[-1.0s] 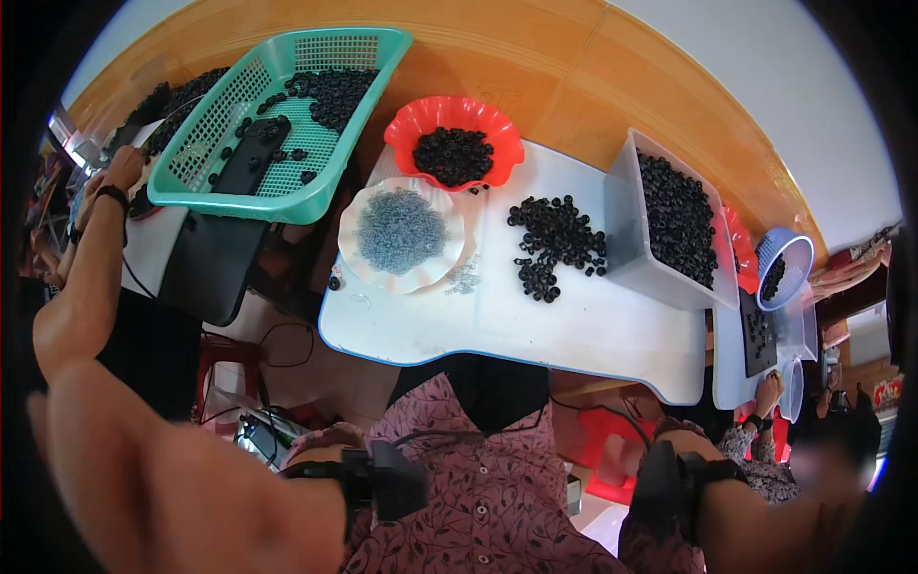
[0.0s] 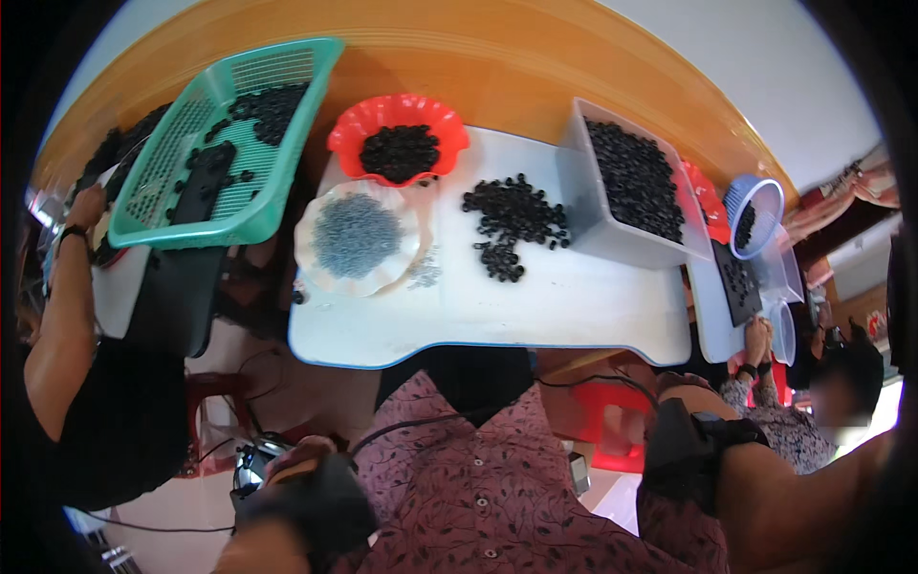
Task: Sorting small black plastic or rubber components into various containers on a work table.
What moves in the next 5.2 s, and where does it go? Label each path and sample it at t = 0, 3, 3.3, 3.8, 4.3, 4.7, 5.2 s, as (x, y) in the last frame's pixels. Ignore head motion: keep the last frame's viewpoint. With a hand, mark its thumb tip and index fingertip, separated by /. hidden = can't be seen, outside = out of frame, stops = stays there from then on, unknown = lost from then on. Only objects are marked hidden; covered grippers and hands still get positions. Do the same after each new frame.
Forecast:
small black round plastic part: hidden hidden hidden hidden (495, 286) (450, 329) (398, 317)
right hand: (723, 391)/(747, 385) outside (650, 426)/(632, 427) (506, 289)/(505, 274) (498, 295)/(503, 281) (461, 338)/(461, 312) (432, 304)/(422, 291)

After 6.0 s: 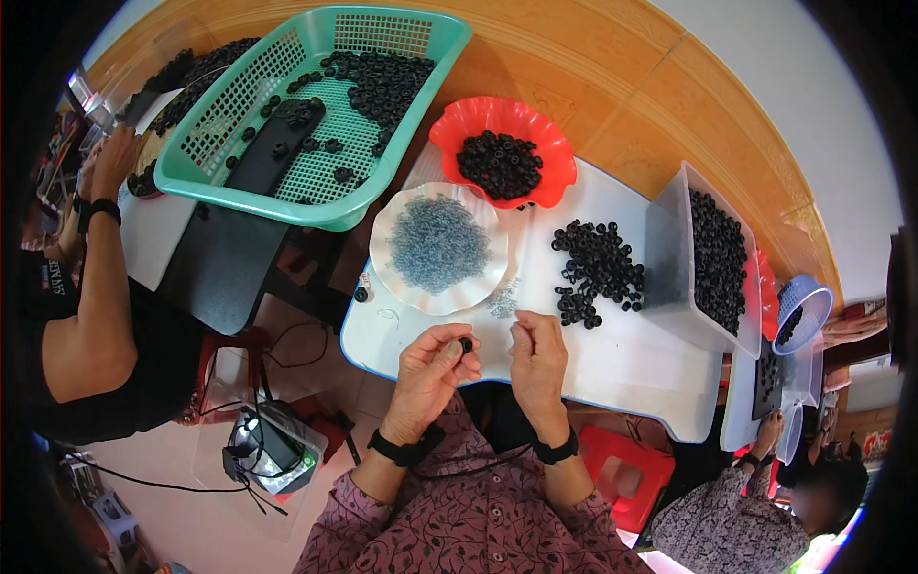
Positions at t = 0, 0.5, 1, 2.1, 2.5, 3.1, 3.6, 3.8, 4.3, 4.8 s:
small black round plastic part: (465, 344) (476, 354) (505, 357) (504, 356) (503, 355) (502, 355) (503, 356) (503, 357) (503, 356) (512, 359)
small black round plastic part: hidden hidden hidden hidden hidden hidden hidden (565, 322) (553, 337) (532, 350)
left hand: (454, 345)/(467, 329) (462, 351)/(479, 338) (492, 353)/(506, 343) (492, 355)/(504, 342) (489, 351)/(503, 343) (493, 356)/(504, 343) (494, 352)/(508, 345) (493, 352)/(508, 346) (494, 353)/(508, 343) (506, 357)/(521, 343)
right hand: (519, 328)/(518, 318) (527, 353)/(522, 341) (523, 365)/(523, 353) (513, 365)/(515, 352) (516, 360)/(514, 352) (511, 357)/(516, 353) (562, 339)/(569, 335) (561, 331)/(573, 326) (558, 342)/(556, 331) (534, 360)/(541, 340)

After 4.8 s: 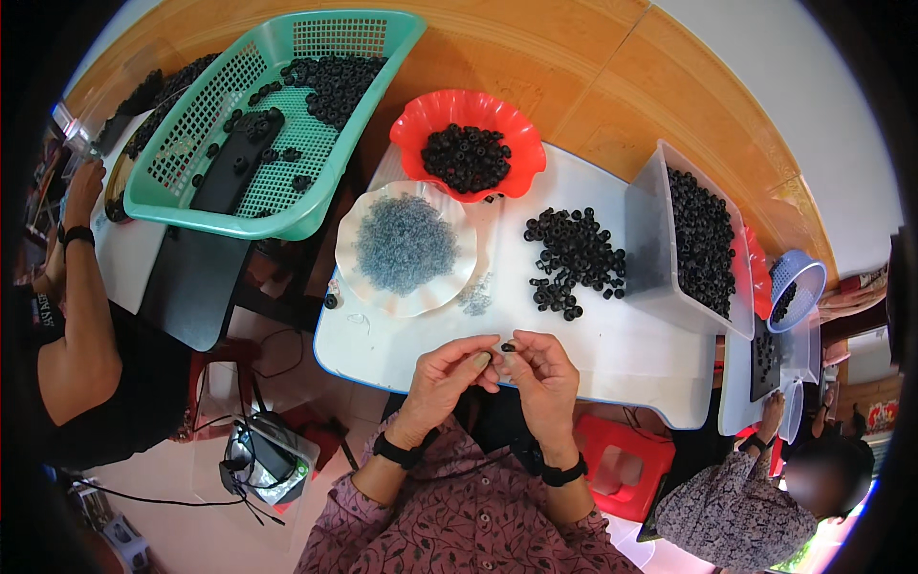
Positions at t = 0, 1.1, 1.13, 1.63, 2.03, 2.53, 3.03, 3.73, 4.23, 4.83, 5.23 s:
small black round plastic part: (508, 347) (504, 349) (503, 349) (500, 352) (496, 355) (494, 360) stops
left hand: (481, 356)/(496, 340) (472, 351)/(488, 339) (470, 350)/(486, 339) (469, 354)/(487, 333) (468, 352)/(487, 334) (465, 357)/(478, 342) stops
right hand: (510, 357)/(517, 335) (508, 355)/(505, 343) (508, 355)/(505, 342) (505, 357)/(502, 348) stops

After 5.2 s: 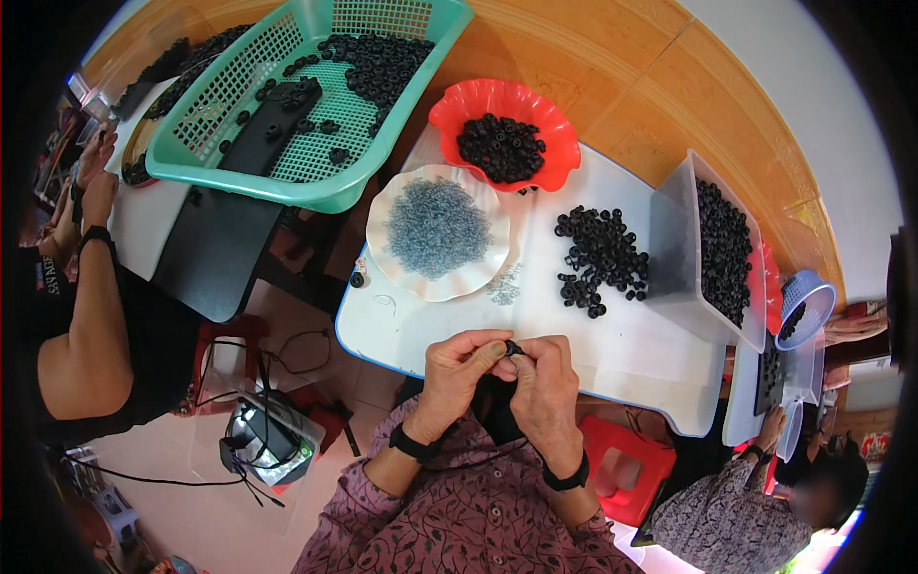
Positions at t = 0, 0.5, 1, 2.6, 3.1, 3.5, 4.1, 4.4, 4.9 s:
small black round plastic part: (509, 347) hidden hidden hidden (501, 368) (494, 367) (509, 366) (515, 371) (508, 377)
small black round plastic part: (516, 350) hidden hidden hidden (504, 369) (494, 368) (512, 366) (518, 371) (513, 377)
left hand: (498, 347)/(507, 335) (501, 356)/(507, 342) (509, 360)/(511, 348) (503, 372)/(510, 362) (496, 362)/(516, 356) (471, 357)/(503, 348) (515, 380)/(513, 351) (520, 387)/(518, 354) (516, 396)/(511, 360)
right hand: (520, 357)/(528, 345) (512, 367)/(519, 354) (511, 370)/(519, 358) (477, 364)/(500, 331) (510, 368)/(527, 322) (538, 363)/(523, 333) (525, 367)/(520, 353) (535, 371)/(527, 363) (529, 375)/(518, 369)

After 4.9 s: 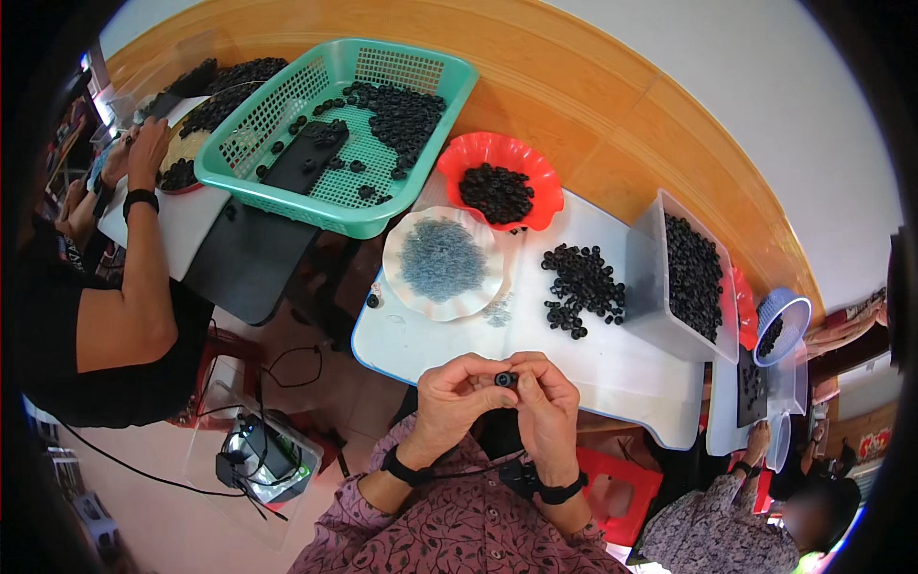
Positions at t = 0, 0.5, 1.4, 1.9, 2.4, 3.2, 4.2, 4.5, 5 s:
small black round plastic part: (505, 379) (488, 377) (502, 401) (515, 408) (520, 407) (516, 399) (515, 382) (510, 382) (500, 382)
small black round plastic part: (509, 379) (493, 377) (505, 400) (518, 408) (523, 407) (518, 399) (516, 384) (511, 384) (502, 384)
left hand: (512, 396)/(507, 365) (497, 394)/(488, 362) (511, 412)/(505, 386) (520, 422)/(519, 394) (524, 418)/(527, 397) (515, 411)/(523, 382) (505, 382)/(515, 363) (511, 387)/(518, 363) (496, 373)/(513, 363)
right hand: (523, 376)/(514, 372) (515, 368)/(503, 378) (513, 391)/(516, 402) (521, 405)/(529, 410) (532, 400)/(530, 414) (533, 400)/(531, 402) (512, 393)/(526, 374) (509, 393)/(520, 376) (509, 402)/(529, 365)

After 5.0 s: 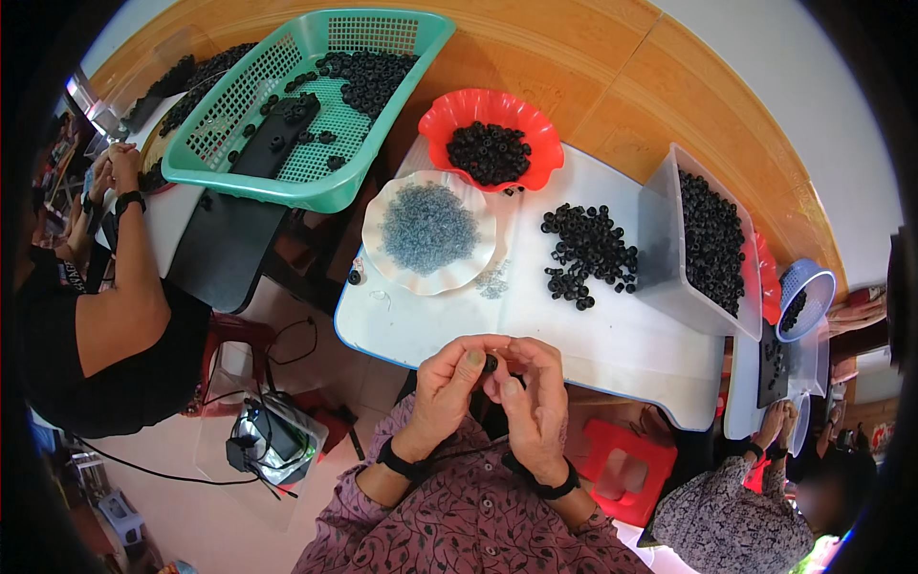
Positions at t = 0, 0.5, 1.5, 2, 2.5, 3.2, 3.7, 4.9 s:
small black round plastic part: (491, 364) (488, 373) (502, 368) (509, 365) (507, 356) hidden hidden hidden
left hand: (483, 354)/(504, 340) (477, 358)/(500, 360) (479, 365)/(485, 355) (507, 381)/(508, 350) (501, 367)/(507, 344) (478, 326)/(486, 315) (479, 333)/(488, 322) (463, 331)/(474, 331)
right hand: (499, 385)/(522, 343) (456, 383)/(506, 326) (485, 381)/(494, 359) (519, 370)/(519, 356) (523, 358)/(518, 347) (548, 175)/(541, 170) (517, 289)/(517, 283) (493, 319)/(496, 309)

